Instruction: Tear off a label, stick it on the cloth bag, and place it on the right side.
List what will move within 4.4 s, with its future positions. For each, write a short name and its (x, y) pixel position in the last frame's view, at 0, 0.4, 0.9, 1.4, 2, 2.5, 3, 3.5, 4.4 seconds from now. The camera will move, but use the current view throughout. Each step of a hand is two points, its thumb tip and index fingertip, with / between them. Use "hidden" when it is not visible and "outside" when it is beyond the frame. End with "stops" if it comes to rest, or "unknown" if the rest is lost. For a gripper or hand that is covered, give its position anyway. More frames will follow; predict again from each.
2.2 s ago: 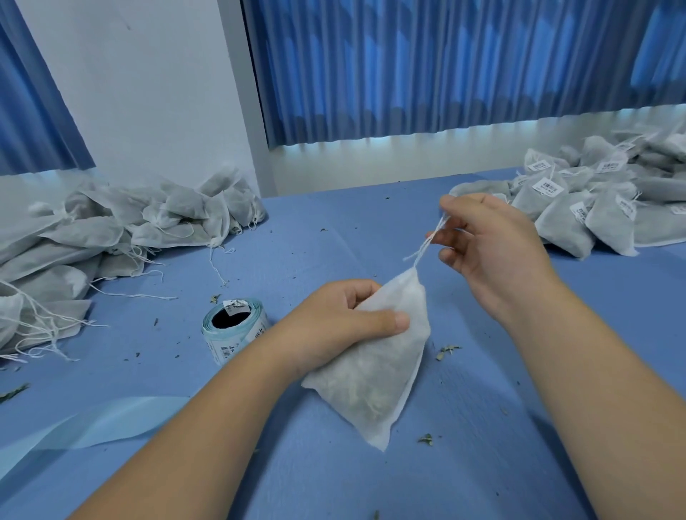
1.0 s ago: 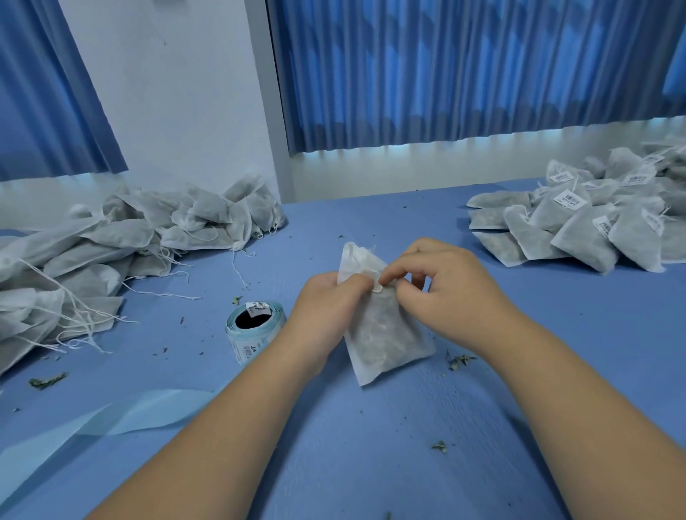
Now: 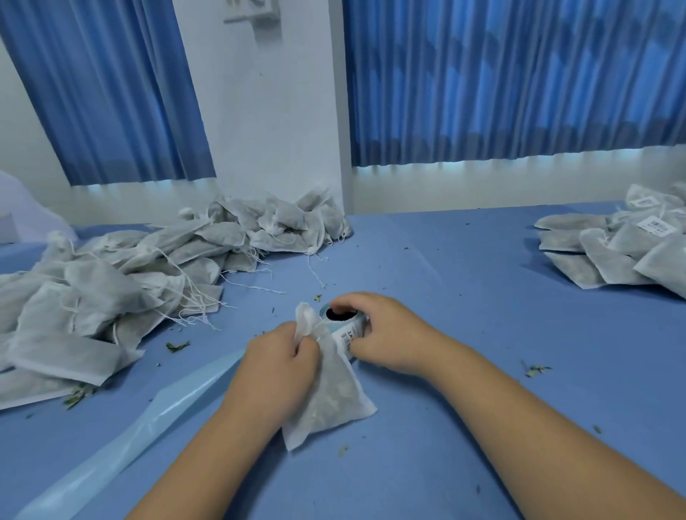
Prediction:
white drawstring cloth bag: (327, 384) (313, 388) (318, 394) (319, 396) (322, 399) (324, 400) (324, 400) (324, 399) (318, 395)
label roll with blue backing strip: (342, 322) (357, 312) (355, 312) (355, 315) (356, 316) (357, 316) (357, 316) (357, 316) (354, 309)
white barcode label: (345, 339) (345, 339) hidden hidden hidden hidden hidden hidden (363, 356)
left hand: (299, 330)/(289, 354) (287, 335)/(275, 363) (302, 340)/(279, 369) (298, 339)/(279, 369) (302, 343)/(283, 372) (312, 349)/(295, 371) (308, 343)/(291, 371) (308, 343)/(290, 373) (294, 340)/(278, 370)
right hand: (355, 339)/(325, 307) (375, 325)/(350, 305) (350, 344)/(353, 345) (362, 347)/(358, 350) (357, 348)/(358, 348) (361, 349)/(360, 350) (360, 355)/(358, 354) (362, 354)/(354, 355) (383, 359)/(372, 341)

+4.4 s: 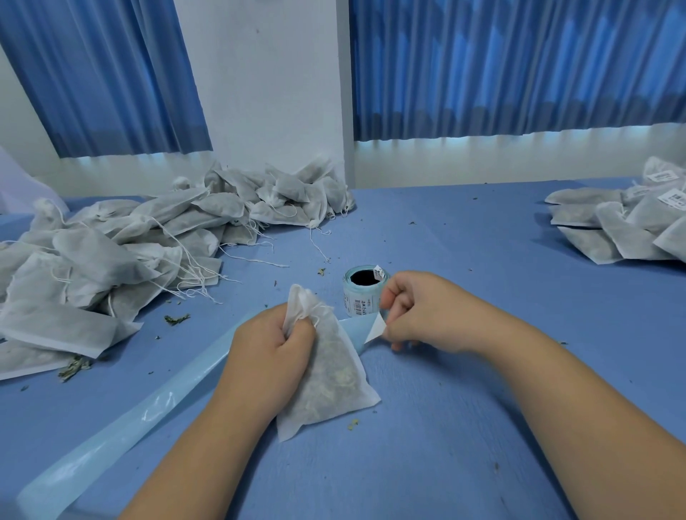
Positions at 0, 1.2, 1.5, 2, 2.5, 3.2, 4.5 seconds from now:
white drawstring cloth bag: (326, 369) (426, 316) (450, 299) (450, 313) (450, 317) (454, 305) (465, 305)
white barcode label: (376, 328) (433, 205) (448, 208) (458, 243) (456, 267) (461, 266) (470, 263)
left hand: (301, 312)/(284, 343) (416, 260)/(409, 281) (452, 267)/(457, 269) (457, 285)/(474, 280) (467, 295)/(477, 290) (457, 257)/(470, 267) (460, 247)/(474, 262)
right hand: (393, 333)/(382, 314) (435, 243)/(430, 209) (447, 231)/(450, 214) (466, 261)/(469, 245) (482, 266)/(460, 266) (459, 268)/(458, 266) (459, 258)/(444, 283)

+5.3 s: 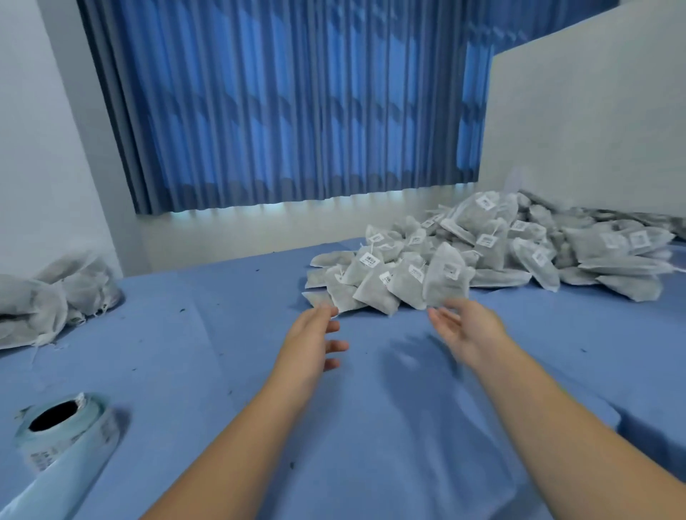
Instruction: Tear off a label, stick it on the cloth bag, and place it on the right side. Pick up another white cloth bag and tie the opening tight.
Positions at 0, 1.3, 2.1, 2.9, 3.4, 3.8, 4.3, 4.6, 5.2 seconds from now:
white drawstring cloth bag: outside outside outside (156, 312) (197, 326) (161, 353) (158, 376) (143, 406) (154, 440)
left hand: (325, 305)/(340, 312) outside outside (137, 327)/(145, 323) (162, 341)/(158, 322) (174, 330)/(176, 323) (158, 338)/(187, 342) (178, 335)/(180, 350) (191, 388)/(202, 397)
right hand: (438, 303)/(440, 304) (114, 345)/(102, 357) (101, 349)/(88, 365) (224, 308)/(217, 315) (213, 315)/(223, 312) (163, 376)/(160, 366) (207, 331)/(195, 311) (195, 355)/(189, 370) (212, 371)/(206, 381)

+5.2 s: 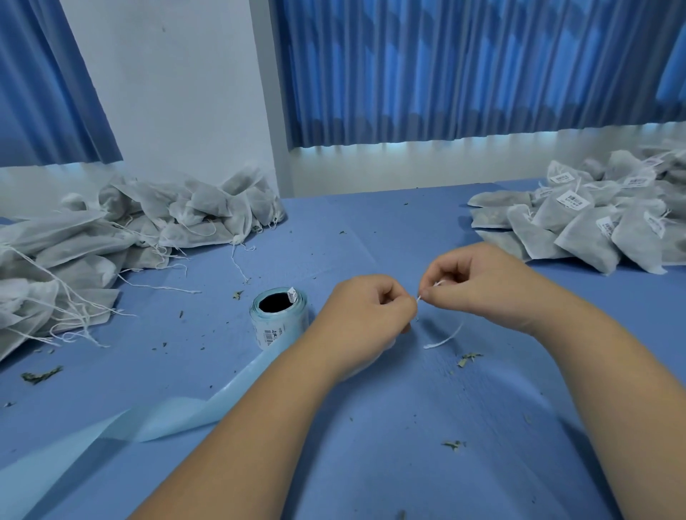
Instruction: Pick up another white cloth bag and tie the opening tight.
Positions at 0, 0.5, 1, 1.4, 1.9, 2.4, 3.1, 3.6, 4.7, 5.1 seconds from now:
white drawstring cloth bag: (375, 348) (362, 344) (367, 357) (355, 349) (356, 351) (360, 357) (352, 360) (351, 369) stops
left hand: (410, 306)/(415, 318) (397, 274)/(408, 286) (420, 300)/(430, 321) (400, 286)/(398, 302) (396, 288)/(398, 303) (407, 297)/(410, 314) (405, 289)/(406, 303) (398, 289)/(400, 301) (394, 291)/(397, 308) (400, 297)/(398, 312)
right hand: (421, 293)/(420, 302) (386, 288)/(395, 307) (417, 287)/(420, 302) (417, 268)/(413, 269) (400, 286)/(402, 295) (413, 296)/(411, 306) (403, 299)/(408, 292) (412, 291)/(398, 292) (403, 297)/(399, 306) (402, 296)/(400, 305)

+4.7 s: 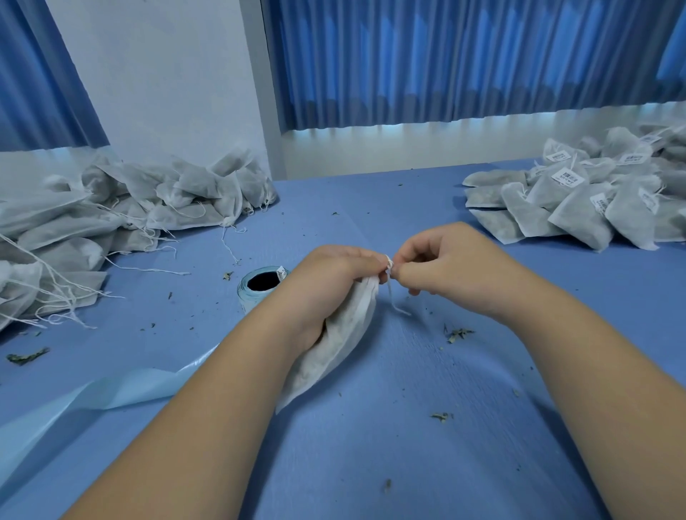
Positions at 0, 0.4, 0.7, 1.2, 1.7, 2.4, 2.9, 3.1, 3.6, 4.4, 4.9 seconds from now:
white drawstring cloth bag: (336, 341) (333, 340) (335, 342) (335, 343) (336, 347) (338, 354) (345, 352) (347, 352) (351, 346) (379, 332) (373, 301)
left hand: (383, 267)/(386, 283) (389, 273)/(387, 287) (383, 272)/(383, 290) (378, 262)/(378, 279) (384, 261)/(383, 277) (388, 255)/(383, 275) (376, 247)/(377, 264) (368, 240)/(368, 255) (365, 236)/(368, 251) (410, 278)/(391, 301) (365, 239)/(356, 263)
right hand: (392, 273)/(389, 281) (391, 271)/(390, 281) (390, 267)/(393, 272) (384, 264)/(382, 275) (381, 263)/(383, 274) (401, 235)/(412, 238) (405, 230)/(412, 241) (396, 230)/(423, 256) (403, 238)/(438, 242) (472, 194)/(487, 197) (373, 284)/(384, 282)

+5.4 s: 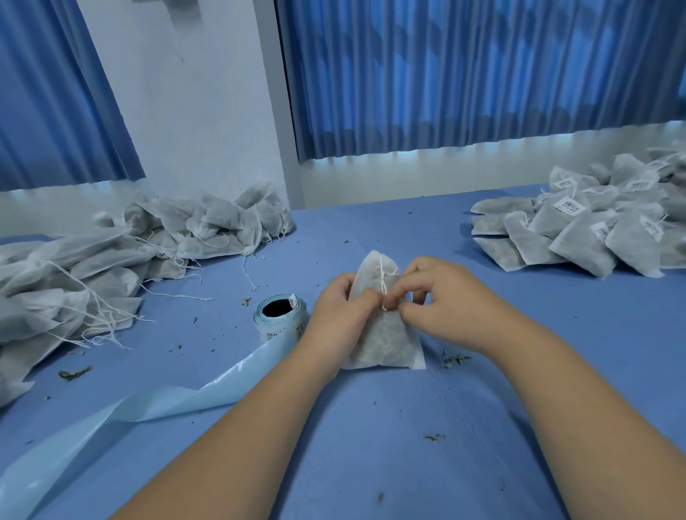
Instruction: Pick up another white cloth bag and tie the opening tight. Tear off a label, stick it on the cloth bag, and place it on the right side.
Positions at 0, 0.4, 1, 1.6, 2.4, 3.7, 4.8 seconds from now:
white drawstring cloth bag: (381, 322) (351, 348) (249, 399) (258, 406) (254, 407) (251, 410) (359, 395)
label roll with blue backing strip: (280, 318) (280, 318) (280, 318) (290, 324) stops
white barcode label: hidden hidden hidden hidden (285, 342) (345, 352) (334, 302)
left hand: (383, 294)/(379, 288) (344, 310)/(343, 306) (223, 368)/(220, 375) (232, 371)/(219, 376) (232, 378)/(220, 380) (220, 381)/(207, 390) (346, 355)/(352, 342)
right hand: (398, 305)/(382, 313) (365, 314)/(349, 321) (305, 332)/(286, 306) (305, 334)/(288, 319) (304, 343)/(295, 347) (365, 352)/(347, 349) (351, 318)/(330, 287)

